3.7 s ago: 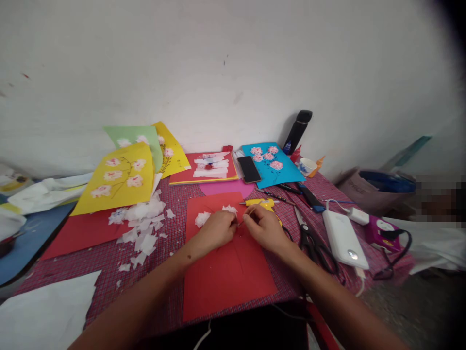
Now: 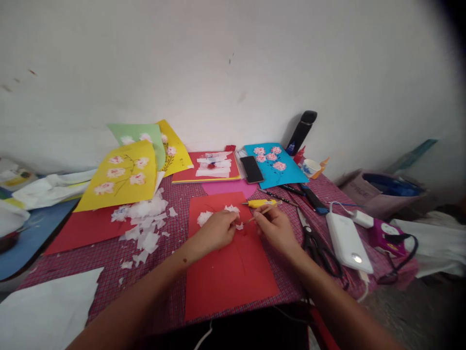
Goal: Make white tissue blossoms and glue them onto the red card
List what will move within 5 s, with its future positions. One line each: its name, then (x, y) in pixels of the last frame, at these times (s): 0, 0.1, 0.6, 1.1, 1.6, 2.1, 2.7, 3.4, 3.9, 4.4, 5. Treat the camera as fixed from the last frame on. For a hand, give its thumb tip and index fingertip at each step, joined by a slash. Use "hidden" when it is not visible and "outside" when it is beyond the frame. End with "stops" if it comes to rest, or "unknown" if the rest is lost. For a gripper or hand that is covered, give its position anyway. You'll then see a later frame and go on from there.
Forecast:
wooden pencil: (261, 213) (263, 213) (280, 237) (272, 253) (271, 252) (271, 253) (270, 251) (266, 254) (248, 265) (249, 251) (259, 249)
white tissue piece: hidden hidden hidden hidden (148, 229) (145, 233) (150, 235) (156, 231) (203, 254) (210, 255) (225, 259)
left hand: (232, 226)/(238, 229) (231, 225)/(236, 228) (186, 279)/(198, 280) (133, 260)/(139, 252) (144, 238)/(156, 232) (143, 233)/(143, 240) (143, 236)/(141, 243) (151, 238)/(146, 245) (196, 257)/(191, 263) (204, 263)/(208, 253) (223, 262)/(223, 255)
right hand: (255, 213)/(256, 217) (255, 214)/(256, 218) (264, 240)/(263, 240) (257, 256)/(258, 256) (255, 257)/(257, 254) (255, 257)/(256, 256) (256, 256)/(256, 254) (252, 257)/(251, 253) (233, 267)/(228, 263) (235, 255)/(231, 255) (247, 252)/(246, 256)

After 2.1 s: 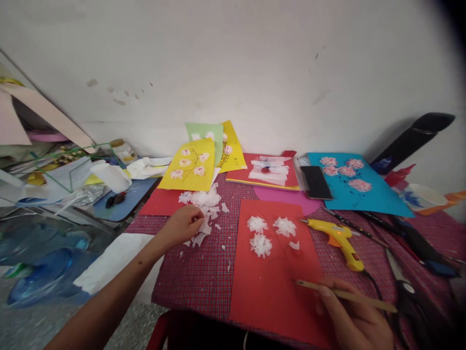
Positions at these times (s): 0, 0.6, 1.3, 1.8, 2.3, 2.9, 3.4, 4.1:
wooden pencil: (345, 296) (345, 294) (343, 297) (321, 300) (321, 284) (335, 286) (337, 274) (296, 222)
white tissue piece: (202, 219) (207, 223) (214, 221) (258, 261) (265, 266) (281, 277) (298, 280) hidden
left hand: (203, 219)/(201, 225) (203, 222)/(200, 227) (211, 226)/(206, 231) (254, 262)/(247, 266) (262, 272)/(265, 263) (280, 280)/(280, 272) (295, 285)/(297, 282) (290, 244)/(297, 239)
right hand: (319, 291)/(318, 289) (321, 289)/(320, 288) (320, 291)/(318, 285) (298, 294)/(292, 285) (301, 280)/(295, 278) (316, 283)/(313, 287) (321, 283)/(320, 293) (300, 237)/(296, 240)

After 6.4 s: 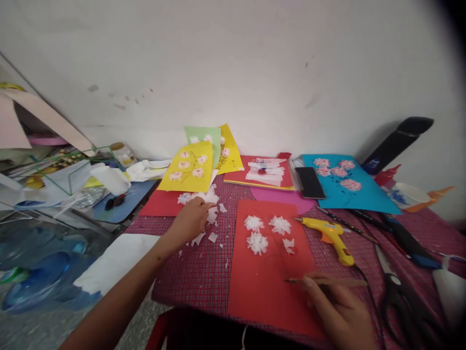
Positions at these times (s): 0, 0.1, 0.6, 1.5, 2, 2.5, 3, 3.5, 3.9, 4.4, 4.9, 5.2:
wooden pencil: (326, 282) (326, 282) (328, 284) (249, 254) (249, 248) (264, 252) (300, 282) (313, 286) (313, 289) (313, 292) (311, 297) (308, 297)
white tissue piece: hidden hidden (203, 216) (223, 244) (222, 243) (234, 243) (262, 263) (273, 265) (273, 267) (272, 270) (268, 275) (267, 276)
left hand: (206, 214)/(215, 207) (207, 215)/(217, 209) (201, 216)/(201, 221) (219, 239)/(216, 243) (219, 248)/(219, 242) (205, 233)/(206, 232) (200, 223)/(207, 218) (201, 225)/(205, 219) (202, 225)/(203, 223) (185, 237)/(192, 237) (184, 247)/(188, 242) (186, 250)/(187, 246)
right hand: (307, 283)/(305, 288) (307, 283)/(305, 286) (307, 284)/(303, 285) (235, 251)/(236, 248) (233, 242)/(237, 244) (245, 244)/(250, 245) (275, 270)/(280, 272) (287, 271)/(291, 273) (286, 275)/(291, 275) (287, 279)/(292, 279) (282, 283)/(288, 283) (280, 285)/(285, 283)

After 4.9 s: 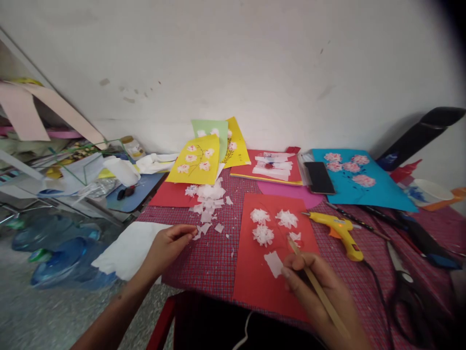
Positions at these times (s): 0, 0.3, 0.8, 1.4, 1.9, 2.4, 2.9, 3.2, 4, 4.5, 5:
wooden pencil: (317, 286) (314, 286) (310, 286) (308, 286) (312, 288) (316, 291) (318, 286) (331, 290) (349, 301) (353, 288) (359, 283)
white tissue piece: (274, 263) (273, 265) (270, 267) (269, 267) (271, 269) (274, 269) (275, 269) (285, 274) (296, 257) (297, 268) (306, 273)
left hand: (191, 235)/(195, 231) (193, 238)/(194, 235) (187, 242)/(190, 239) (187, 237)/(192, 231) (191, 241)/(192, 231) (190, 240)/(194, 230) (216, 252)/(223, 241) (292, 277)/(290, 271) (299, 251)/(301, 256) (297, 270)/(303, 268) (306, 273)/(305, 282)
right hand: (288, 272)/(294, 272) (286, 273)/(291, 272) (284, 274)/(290, 274) (282, 275)/(288, 275) (285, 277)/(292, 277) (286, 278)/(293, 277) (290, 275)/(299, 276) (300, 277)/(305, 277) (324, 282)/(308, 268) (331, 270)/(313, 272) (344, 279)/(334, 288)

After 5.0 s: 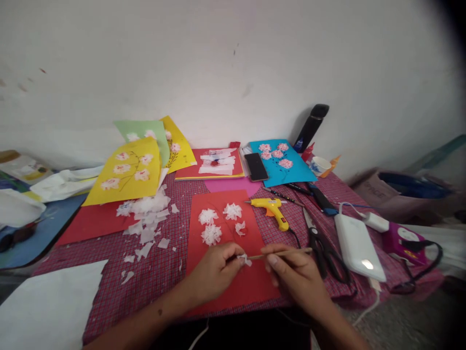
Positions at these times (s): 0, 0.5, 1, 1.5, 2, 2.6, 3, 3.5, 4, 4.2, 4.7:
wooden pencil: (280, 254) (274, 208) (264, 202) (257, 208) (258, 208) (264, 212) (287, 233) (290, 252) stops
white tissue piece: (245, 261) (256, 228) hidden hidden hidden (249, 226) stops
white tissue piece: hidden hidden hidden hidden hidden hidden hidden hidden (143, 208) (136, 209) (141, 219)
left hand: (244, 261)/(245, 270) (248, 232)/(254, 233) (247, 221)/(250, 226) (245, 221)/(248, 227) (245, 224)/(244, 230) (244, 224)/(244, 228) (228, 242)/(234, 242) (142, 212)/(146, 207) (142, 211)/(144, 215) (138, 214)/(138, 218) (141, 221)/(139, 224)
right hand: (269, 256)/(266, 266) (262, 215)/(266, 223) (258, 210)/(257, 217) (253, 211)/(253, 218) (253, 213)/(253, 220) (258, 217)/(255, 219) (271, 234)/(269, 233) (272, 251)/(271, 247) stops

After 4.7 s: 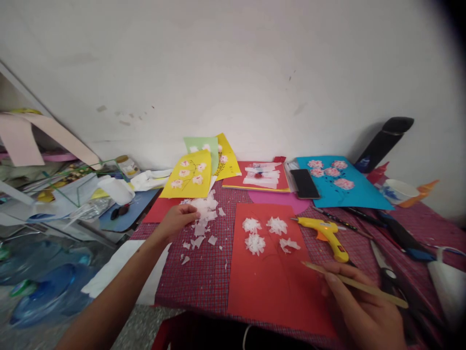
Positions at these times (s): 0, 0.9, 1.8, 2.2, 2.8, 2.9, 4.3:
wooden pencil: (354, 284) (327, 282) (294, 281) (291, 277) (318, 296) (328, 305) (314, 238)
white tissue piece: (199, 214) (204, 222) (242, 250) (250, 256) (275, 294) (281, 297) (294, 245)
white tissue piece: hidden hidden hidden (249, 264) (227, 247) stops
left hand: (200, 215)/(197, 217) (203, 221)/(203, 227) (242, 247)/(240, 259) (250, 258)/(252, 268) (278, 295)/(274, 304) (284, 299)/(279, 309) (284, 241)/(288, 245)
right hand: (327, 277)/(326, 271) (308, 278)/(300, 269) (281, 277)/(270, 270) (279, 274)/(270, 269) (307, 293)/(300, 287) (314, 302)/(306, 295) (307, 239)/(303, 246)

